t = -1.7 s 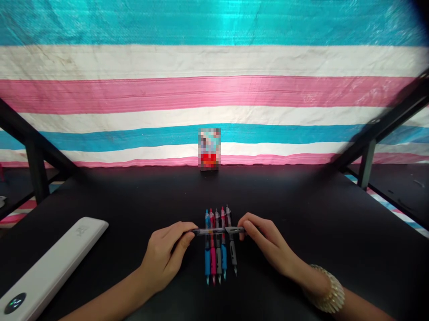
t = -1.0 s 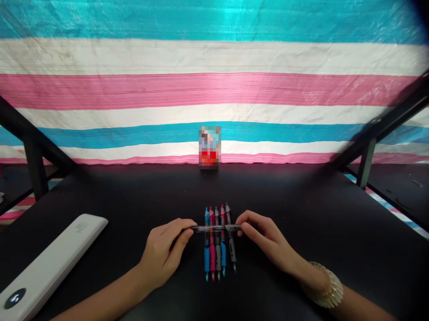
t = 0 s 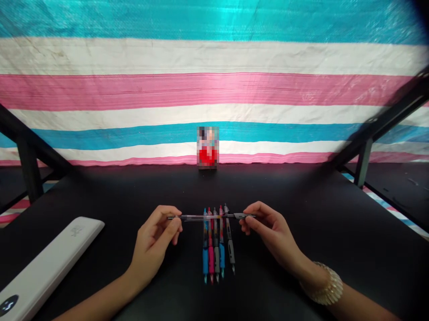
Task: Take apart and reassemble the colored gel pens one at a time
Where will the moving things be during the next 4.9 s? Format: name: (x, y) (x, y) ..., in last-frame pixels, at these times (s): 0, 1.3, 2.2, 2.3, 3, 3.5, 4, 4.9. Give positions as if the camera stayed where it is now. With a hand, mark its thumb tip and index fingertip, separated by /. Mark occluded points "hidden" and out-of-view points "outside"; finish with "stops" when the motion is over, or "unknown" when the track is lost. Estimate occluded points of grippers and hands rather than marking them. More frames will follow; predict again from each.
gray-grip clear gel pen: (213, 217) (215, 221) (212, 226) (212, 226) (211, 225) (211, 229) (208, 231) (181, 241)
left hand: (177, 218)/(179, 216) (181, 219)/(181, 221) (190, 226)/(186, 229) (190, 227)/(187, 230) (191, 223)/(188, 228) (192, 225)/(189, 229) (193, 225)/(189, 223) (183, 212)/(180, 200)
right hand: (245, 217)/(246, 216) (245, 223)/(246, 223) (244, 225)/(242, 226) (244, 225)/(242, 228) (239, 230)/(235, 227) (242, 231)/(239, 237) (233, 243)/(234, 250) (237, 242)/(229, 243)

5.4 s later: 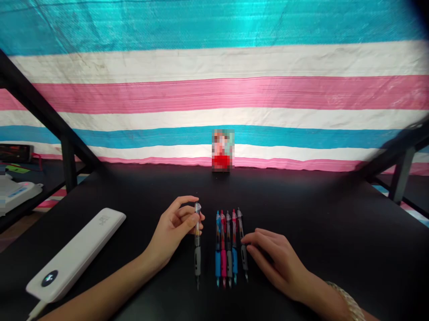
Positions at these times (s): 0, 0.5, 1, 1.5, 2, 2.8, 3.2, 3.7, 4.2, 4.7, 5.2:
gray-grip clear gel pen: (198, 244) (198, 243) (193, 238) (180, 228) (173, 230) (179, 216) stops
blue gel pen: (218, 249) (218, 249) (218, 249) (218, 249) (218, 249) (215, 249) (216, 254) (219, 244) (221, 242) (225, 239) (226, 233)
left hand: (200, 213)/(197, 203) (201, 214)/(198, 203) (197, 209)/(194, 200) (188, 202)/(183, 195) (177, 206)/(177, 200) (215, 244)/(221, 243) (216, 245)/(221, 248) (215, 243)/(224, 235) (216, 244)/(218, 239) (213, 245)/(215, 230) (205, 233)/(212, 233)
right hand: (250, 247)/(243, 248) (251, 246)/(242, 247) (251, 246)/(243, 248) (251, 246)/(243, 248) (251, 245)/(243, 246) (253, 243)/(245, 245) (253, 243)/(244, 243) (247, 251)/(243, 255) (251, 246)/(248, 252) (255, 239)/(256, 255) (251, 239)/(249, 240)

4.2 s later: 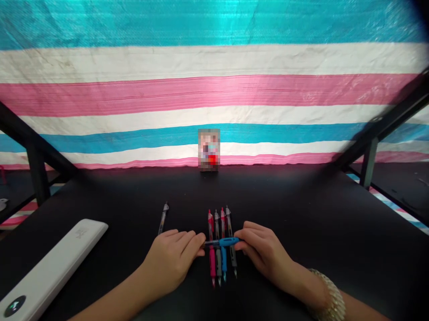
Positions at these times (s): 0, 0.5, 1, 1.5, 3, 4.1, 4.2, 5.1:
blue gel pen: (209, 243) (213, 239) (214, 233) (213, 233) (213, 230) (217, 226) (217, 226) (211, 236)
left hand: (203, 245)/(206, 239) (200, 247)/(202, 231) (192, 235)/(199, 234) (193, 234)/(200, 234) (191, 229)/(195, 229) (183, 223)/(185, 226) (183, 223)/(186, 226) (193, 237)/(197, 236)
right hand: (237, 243)/(235, 249) (241, 236)/(243, 252) (238, 237)/(236, 237) (239, 228)/(243, 242) (239, 232)/(246, 231) (263, 229)/(268, 226) (262, 230)/(268, 227) (242, 234)/(245, 243)

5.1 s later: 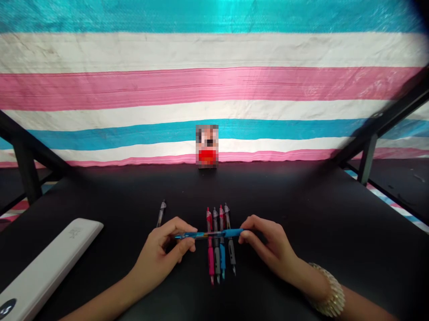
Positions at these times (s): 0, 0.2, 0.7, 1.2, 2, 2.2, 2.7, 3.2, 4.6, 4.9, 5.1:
blue gel pen: (209, 235) (209, 233) (208, 232) (208, 232) (207, 236) (207, 237) (188, 228) (175, 238) (161, 239) (156, 238) (153, 235)
left hand: (191, 236)/(195, 235) (189, 233)/(193, 234) (189, 229)/(192, 231) (190, 230)/(193, 233) (192, 232)/(195, 234) (192, 235)/(195, 234) (181, 217)/(181, 214) (178, 208)/(173, 193) (173, 206)/(167, 195) stops
right hand: (241, 232)/(243, 241) (237, 236)/(235, 231) (238, 236)/(234, 231) (237, 237)/(236, 233) (240, 240)/(244, 252) (239, 240)/(245, 254) (237, 247)/(230, 244) (239, 243)/(231, 241) stops

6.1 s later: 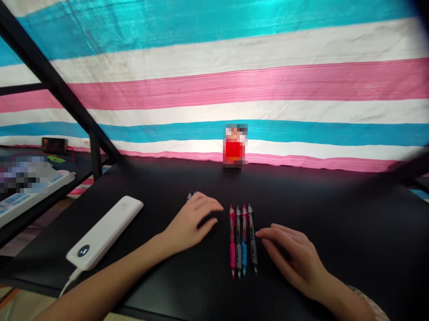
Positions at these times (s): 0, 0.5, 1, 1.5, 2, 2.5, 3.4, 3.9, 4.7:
pink gel pen: (233, 241) (226, 242) (232, 247) (230, 241) (235, 230) (234, 227) stops
left hand: (212, 217)/(223, 212) (228, 242)/(235, 249) (229, 247)/(243, 245) (222, 242)/(229, 244) (218, 231)/(224, 224) (216, 223)/(221, 224) (217, 224)/(222, 224) (216, 222)/(222, 222) (216, 221)/(220, 221)
right hand: (267, 241)/(257, 239) (266, 242)/(255, 241) (254, 252)/(254, 261) (261, 244)/(254, 246) (266, 234)/(263, 238) (264, 235)/(263, 243) (263, 231)/(266, 245) (262, 232)/(261, 233) (263, 228)/(258, 236)

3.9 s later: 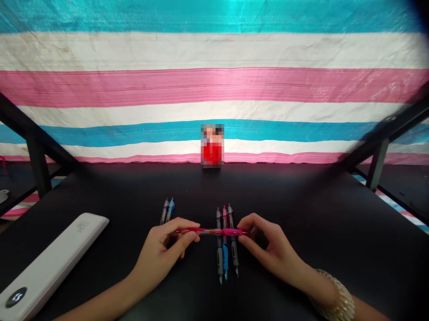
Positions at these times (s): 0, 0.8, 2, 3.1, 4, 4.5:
pink gel pen: (212, 232) (212, 231) (217, 225) (217, 226) (211, 232) (211, 232)
left hand: (194, 231)/(200, 228) (193, 230)/(199, 227) (183, 223)/(186, 223) (185, 224)/(188, 226) (193, 232)/(194, 236) (195, 232)/(195, 235)
right hand: (240, 233)/(240, 234) (240, 229)/(237, 237) (258, 227)/(265, 226) (259, 229)/(265, 227) (240, 236)/(236, 226) (242, 235)/(238, 227)

